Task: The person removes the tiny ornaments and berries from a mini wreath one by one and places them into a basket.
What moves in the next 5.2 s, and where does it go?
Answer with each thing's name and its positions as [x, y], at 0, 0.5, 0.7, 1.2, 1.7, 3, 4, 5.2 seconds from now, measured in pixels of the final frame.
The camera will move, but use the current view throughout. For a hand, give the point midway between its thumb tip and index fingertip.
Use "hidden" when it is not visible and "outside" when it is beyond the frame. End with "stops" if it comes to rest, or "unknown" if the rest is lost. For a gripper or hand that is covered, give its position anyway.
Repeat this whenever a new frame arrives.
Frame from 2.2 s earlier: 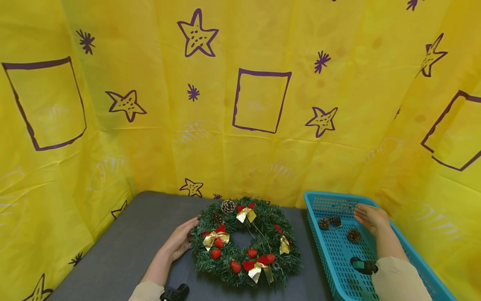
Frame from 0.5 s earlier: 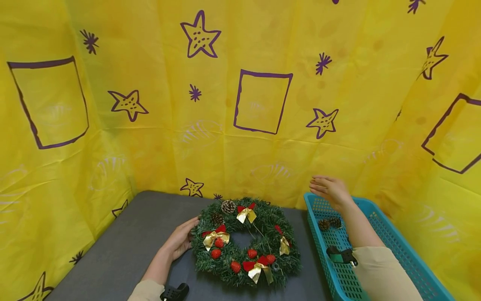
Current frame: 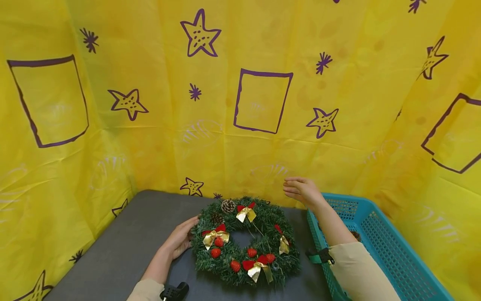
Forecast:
white-tipped pine cone: [228, 206] [228, 206] [228, 206] [228, 206] [228, 206] [228, 205] [231, 200] [253, 187]
right hand: [285, 181] [260, 186] [255, 188] [244, 189] [234, 193] [227, 204] [232, 196] [252, 184]

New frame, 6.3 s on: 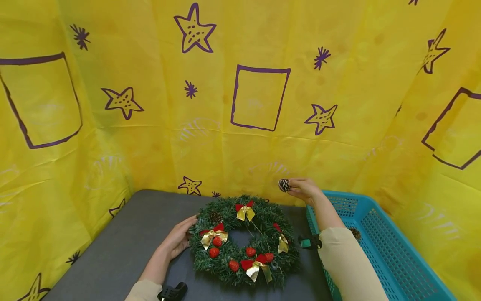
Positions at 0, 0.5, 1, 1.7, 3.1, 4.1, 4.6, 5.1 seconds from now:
white-tipped pine cone: [284, 185] [300, 185] [316, 190] [328, 205] [323, 229] stops
right hand: [287, 182] [304, 182] [321, 187] [331, 203] [326, 219] [326, 205] [328, 188] [315, 183]

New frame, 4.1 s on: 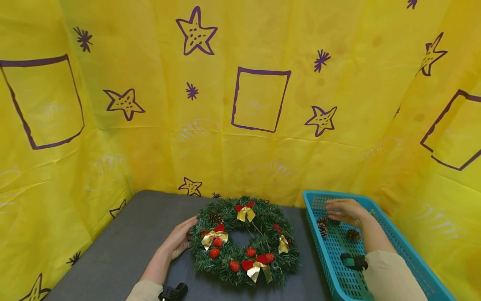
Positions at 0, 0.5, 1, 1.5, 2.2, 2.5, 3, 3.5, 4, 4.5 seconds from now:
right hand: [326, 206] [328, 189] [315, 184] [295, 183] [263, 185] [250, 188] [232, 194] [222, 201] [217, 207] [214, 215]

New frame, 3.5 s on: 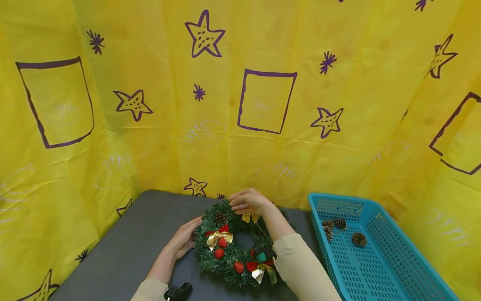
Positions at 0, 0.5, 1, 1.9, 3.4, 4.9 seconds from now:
dark brown pine cone: [220, 219] [220, 219] [220, 219] [220, 218] [238, 198] [280, 192]
right hand: [227, 201] [222, 207] [219, 215] [218, 216] [236, 196] [280, 190]

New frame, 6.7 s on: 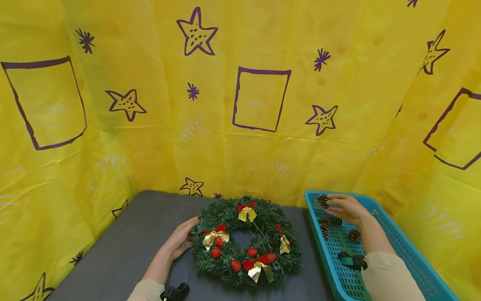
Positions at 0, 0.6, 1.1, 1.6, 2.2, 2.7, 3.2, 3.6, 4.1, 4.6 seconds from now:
dark brown pine cone: [323, 201] [337, 211] [342, 217] [340, 220] [337, 229] stops
right hand: [326, 200] [341, 210] [343, 216] [343, 219] [343, 215] [342, 210] [338, 198] [330, 187] [317, 184] [300, 193]

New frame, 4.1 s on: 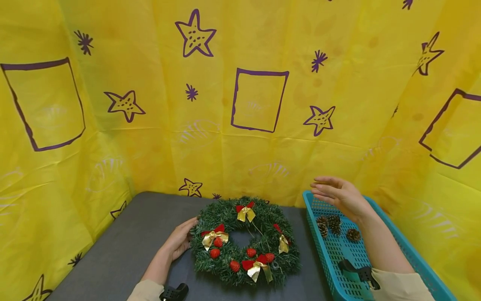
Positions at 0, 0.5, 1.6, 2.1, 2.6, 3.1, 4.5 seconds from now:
red berry ornament: [270, 258] [270, 258] [270, 258] [270, 258] [270, 258] [270, 258] [274, 242]
right hand: [315, 184] [298, 193] [269, 234] [268, 249] [266, 261] [266, 261] [270, 243]

